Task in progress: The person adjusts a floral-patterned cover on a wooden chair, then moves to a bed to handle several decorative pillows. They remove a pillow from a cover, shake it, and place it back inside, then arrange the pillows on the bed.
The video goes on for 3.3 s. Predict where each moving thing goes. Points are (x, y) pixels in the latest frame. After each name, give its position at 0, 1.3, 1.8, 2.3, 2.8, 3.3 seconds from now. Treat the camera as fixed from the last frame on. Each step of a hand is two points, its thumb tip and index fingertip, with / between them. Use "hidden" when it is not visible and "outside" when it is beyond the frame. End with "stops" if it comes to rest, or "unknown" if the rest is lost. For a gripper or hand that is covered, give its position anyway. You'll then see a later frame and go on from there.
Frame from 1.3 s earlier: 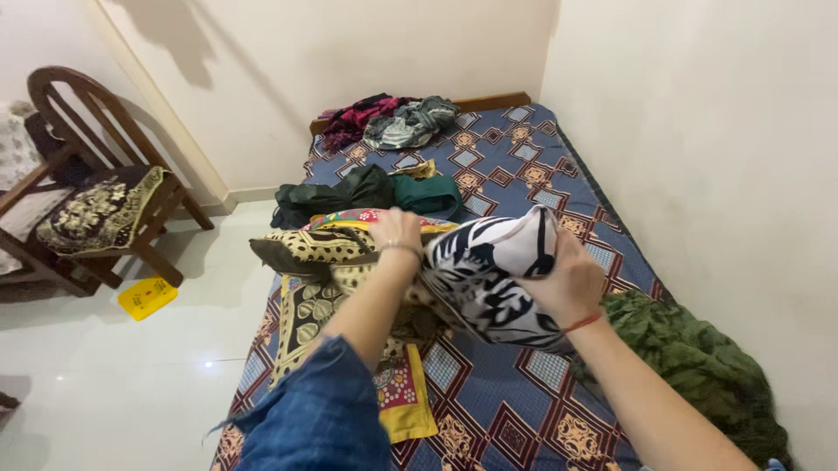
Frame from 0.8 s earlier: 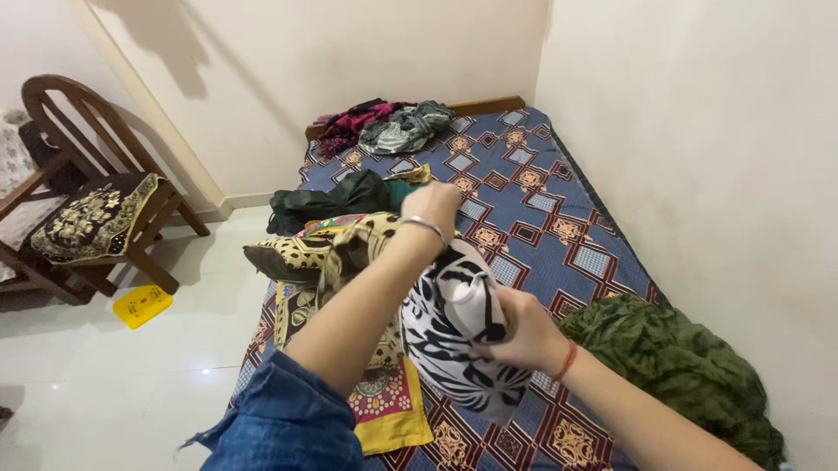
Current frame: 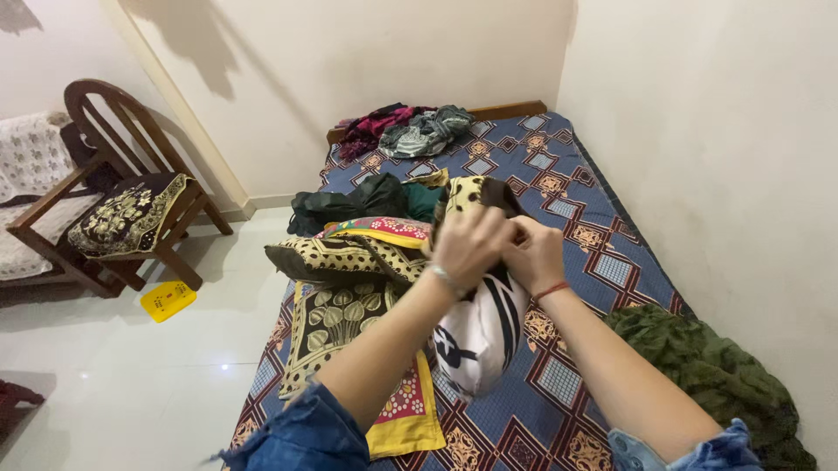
black-and-white floral pillow: (478, 327) (514, 346) (520, 262) (559, 254) (537, 276) (486, 350)
beige and brown spotted cushion cover: (474, 201) (467, 254) (477, 411) (454, 353) (426, 335) (550, 284)
left hand: (501, 231)/(501, 222) (450, 294)/(439, 292) (463, 248)/(460, 260) (470, 248)/(471, 258) (464, 235)/(461, 246) (459, 262)/(459, 262)
right hand: (502, 236)/(500, 230) (530, 253)/(530, 245) (525, 231)/(518, 226) (542, 210)/(526, 210) (557, 204)/(529, 213) (551, 249)/(512, 276)

